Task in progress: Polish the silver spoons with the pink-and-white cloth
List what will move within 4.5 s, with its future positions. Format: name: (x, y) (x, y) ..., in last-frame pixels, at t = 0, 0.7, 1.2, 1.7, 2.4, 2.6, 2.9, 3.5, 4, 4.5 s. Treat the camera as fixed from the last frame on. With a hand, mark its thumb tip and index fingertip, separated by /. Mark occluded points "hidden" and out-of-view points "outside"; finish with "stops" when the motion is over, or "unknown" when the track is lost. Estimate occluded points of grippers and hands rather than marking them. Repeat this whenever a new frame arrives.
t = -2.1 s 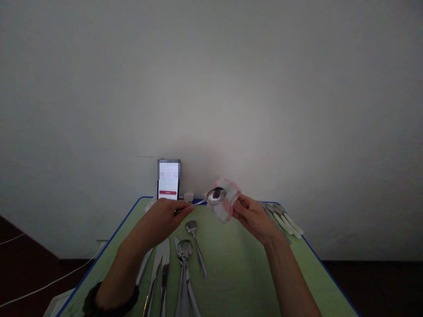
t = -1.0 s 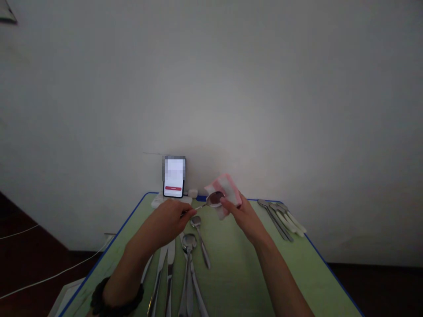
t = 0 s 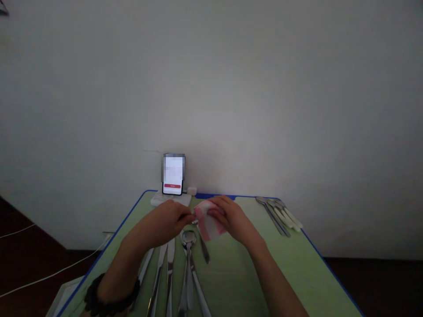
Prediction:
long silver spoon: (194, 216) (199, 220) (204, 219) (199, 199) (201, 196) (201, 196) (199, 199) (199, 204) (206, 203) (218, 196)
pink-and-white cloth: (210, 220) (217, 224) (227, 229) (231, 203) (230, 188) (228, 186) (235, 183) (211, 197) (221, 198) (237, 184)
left hand: (195, 215)/(189, 229) (195, 220)/(188, 230) (200, 219)/(193, 230) (194, 201)/(190, 213) (199, 200)/(195, 211) (198, 199)/(194, 211) (196, 199)/(192, 210) (197, 202)/(194, 213) (202, 204)/(198, 213) (217, 197)/(213, 212)
right hand: (210, 212)/(206, 202) (210, 222)/(205, 209) (218, 217)/(214, 220) (230, 193)/(225, 195) (246, 179)/(230, 176) (236, 182)/(228, 177) (241, 181)/(233, 177) (216, 201)/(211, 185) (227, 199)/(217, 194) (240, 180)/(226, 185)

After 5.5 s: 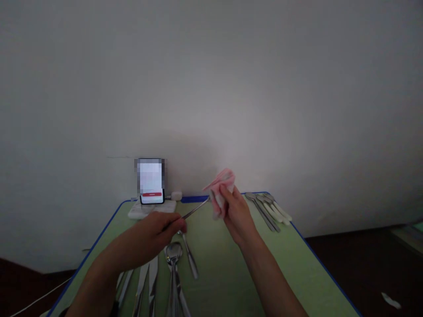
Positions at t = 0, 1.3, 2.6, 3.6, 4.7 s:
long silver spoon: (194, 210) (184, 201) (195, 195) (203, 209) (221, 179)
left hand: (185, 219)/(185, 234) (172, 203)/(172, 214) (176, 199)/(172, 216) (194, 219)/(188, 237) (205, 208)/(205, 223)

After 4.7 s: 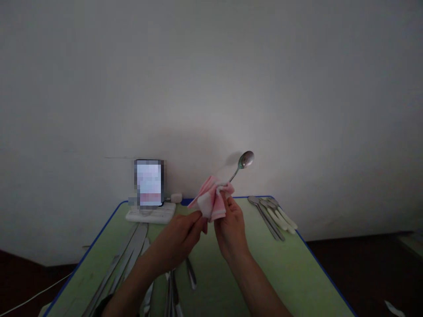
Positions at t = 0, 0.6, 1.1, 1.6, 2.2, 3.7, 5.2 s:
long silver spoon: (224, 187) (215, 211) (201, 220) (184, 232) (197, 223) (191, 258) (195, 208)
pink-and-white cloth: (212, 198) (235, 189) (216, 226) (209, 224) (214, 209) (232, 276) (232, 198)
right hand: (221, 191)/(215, 193) (240, 184)/(238, 182) (217, 221)/(208, 222) (207, 215)/(201, 219) (221, 197)/(212, 205) (232, 267)/(224, 277) (237, 186)/(226, 184)

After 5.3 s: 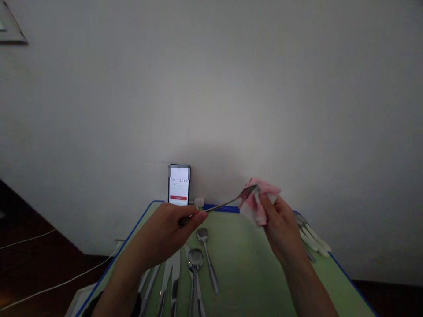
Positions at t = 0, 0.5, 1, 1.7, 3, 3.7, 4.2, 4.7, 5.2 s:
long silver spoon: (219, 206) (219, 225) (213, 217) (230, 224) (225, 222) (217, 236) (221, 223) (231, 228) (229, 233)
pink-and-white cloth: (258, 200) (254, 217) (251, 216) (244, 208) (248, 223) (225, 241) (223, 224) (229, 228) (225, 231)
left hand: (205, 213)/(197, 228) (206, 224)/(193, 237) (198, 218)/(192, 228) (228, 235)/(218, 252) (198, 210)/(194, 233) (216, 223)/(207, 235) (218, 213)/(212, 224) (214, 238)/(218, 224) (215, 230)/(213, 227)
right hand: (259, 193)/(252, 193) (251, 222)/(244, 225) (250, 214)/(240, 217) (248, 198)/(231, 198) (249, 226)/(239, 222) (222, 245)/(215, 244) (222, 229)/(217, 228) (228, 231)/(224, 229) (225, 234)/(224, 230)

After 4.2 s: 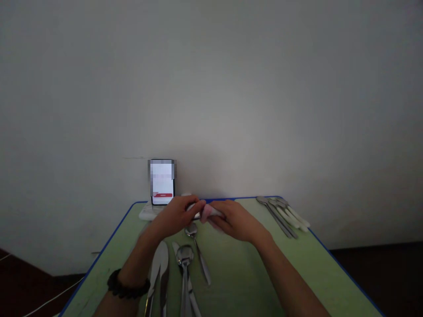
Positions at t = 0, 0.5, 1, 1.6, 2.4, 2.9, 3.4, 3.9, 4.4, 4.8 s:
long silver spoon: (209, 212) (221, 218) (219, 223) (223, 226) (226, 243) (222, 236) (222, 241) (224, 235) stops
pink-and-white cloth: (211, 213) (218, 219) (214, 222) (219, 225) (222, 242) (223, 235) (217, 247) (237, 225) (234, 228) (230, 231)
left hand: (205, 202)/(200, 215) (203, 230)/(207, 216) (205, 223)/(203, 220) (208, 228)/(202, 221) (215, 252)/(213, 241) (211, 249)/(209, 240) (212, 255)/(210, 247) (212, 250)/(207, 244) (212, 256)/(208, 247) (211, 251)/(207, 243)
right hand: (210, 218)/(205, 218) (217, 222)/(213, 220) (215, 225)/(213, 221) (225, 228)/(220, 222) (226, 246)/(219, 236) (228, 237)/(220, 230) (221, 246)/(213, 238) (239, 226)/(232, 218) (235, 231)/(227, 221) (231, 233)/(222, 223)

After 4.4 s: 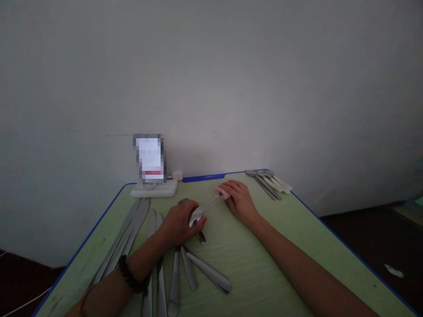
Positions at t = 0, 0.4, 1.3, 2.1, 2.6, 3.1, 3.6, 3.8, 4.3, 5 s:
long silver spoon: (212, 202) (212, 201) (212, 203) (212, 206) (214, 201) (213, 208) (209, 200) (209, 206) (214, 211) (201, 209)
pink-and-white cloth: (223, 194) (219, 196) (223, 194) (213, 205) (230, 189) (211, 211) (227, 195) (222, 202) (221, 208) (211, 216)
left hand: (203, 217)/(200, 211) (202, 213)/(199, 208) (202, 218)/(201, 211) (203, 220)/(202, 213) (203, 216)/(200, 209) (203, 216)/(202, 212) (189, 197)/(197, 214) (196, 204)/(198, 218) (204, 222)/(201, 218) (201, 207)/(205, 205)
right hand: (224, 195)/(216, 188) (220, 198)/(212, 190) (225, 196)/(217, 188) (218, 207)/(211, 201) (231, 192)/(227, 183) (214, 211)/(206, 205) (229, 196)/(222, 193) (224, 203)/(218, 202) (221, 208)/(221, 215) (212, 213)/(210, 222)

